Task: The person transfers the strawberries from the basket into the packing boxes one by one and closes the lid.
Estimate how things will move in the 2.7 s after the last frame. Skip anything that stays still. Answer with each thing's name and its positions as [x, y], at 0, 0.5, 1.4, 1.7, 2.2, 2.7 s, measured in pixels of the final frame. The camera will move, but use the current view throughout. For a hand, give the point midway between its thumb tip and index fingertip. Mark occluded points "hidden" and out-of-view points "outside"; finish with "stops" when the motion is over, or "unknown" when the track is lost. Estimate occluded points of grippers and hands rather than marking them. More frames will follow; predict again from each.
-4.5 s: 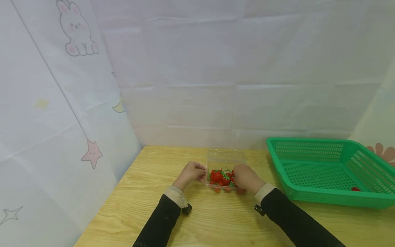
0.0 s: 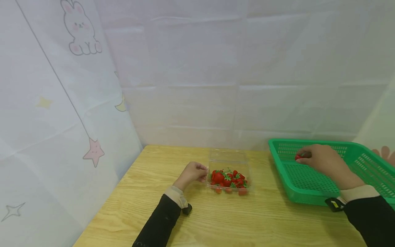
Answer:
red strawberry: [299, 157] [250, 166] [231, 175] stops
right hand: [301, 162] [253, 170] [237, 179] [237, 179] [237, 177] [267, 164]

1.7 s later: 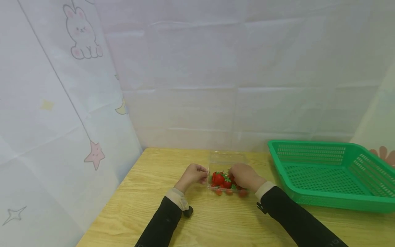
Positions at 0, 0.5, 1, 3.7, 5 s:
right hand: [237, 181] [238, 179] [267, 165] unknown

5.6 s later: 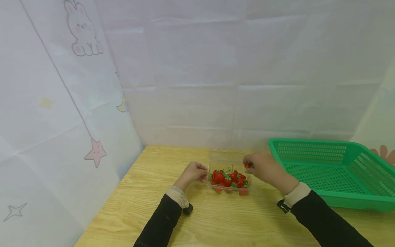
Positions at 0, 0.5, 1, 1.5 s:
red strawberry: [248, 165] [219, 177] [215, 181] [214, 181]
right hand: [249, 170] [222, 181] [222, 186] [221, 184]

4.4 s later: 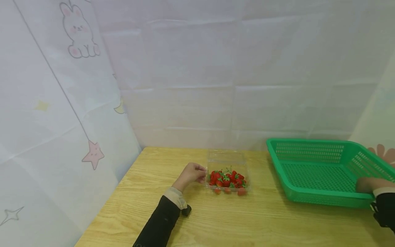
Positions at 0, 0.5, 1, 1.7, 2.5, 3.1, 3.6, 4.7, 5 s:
red strawberry: hidden hidden [321, 161] [255, 164] [232, 177] [231, 177] [231, 176] [232, 181] [232, 181]

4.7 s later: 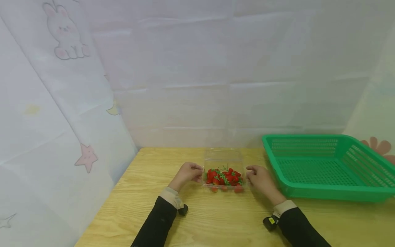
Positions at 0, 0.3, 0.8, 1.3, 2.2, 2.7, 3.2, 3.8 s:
left hand: [208, 171] [207, 169] [205, 157] [207, 154] [202, 149] [205, 161] [203, 168] [204, 171]

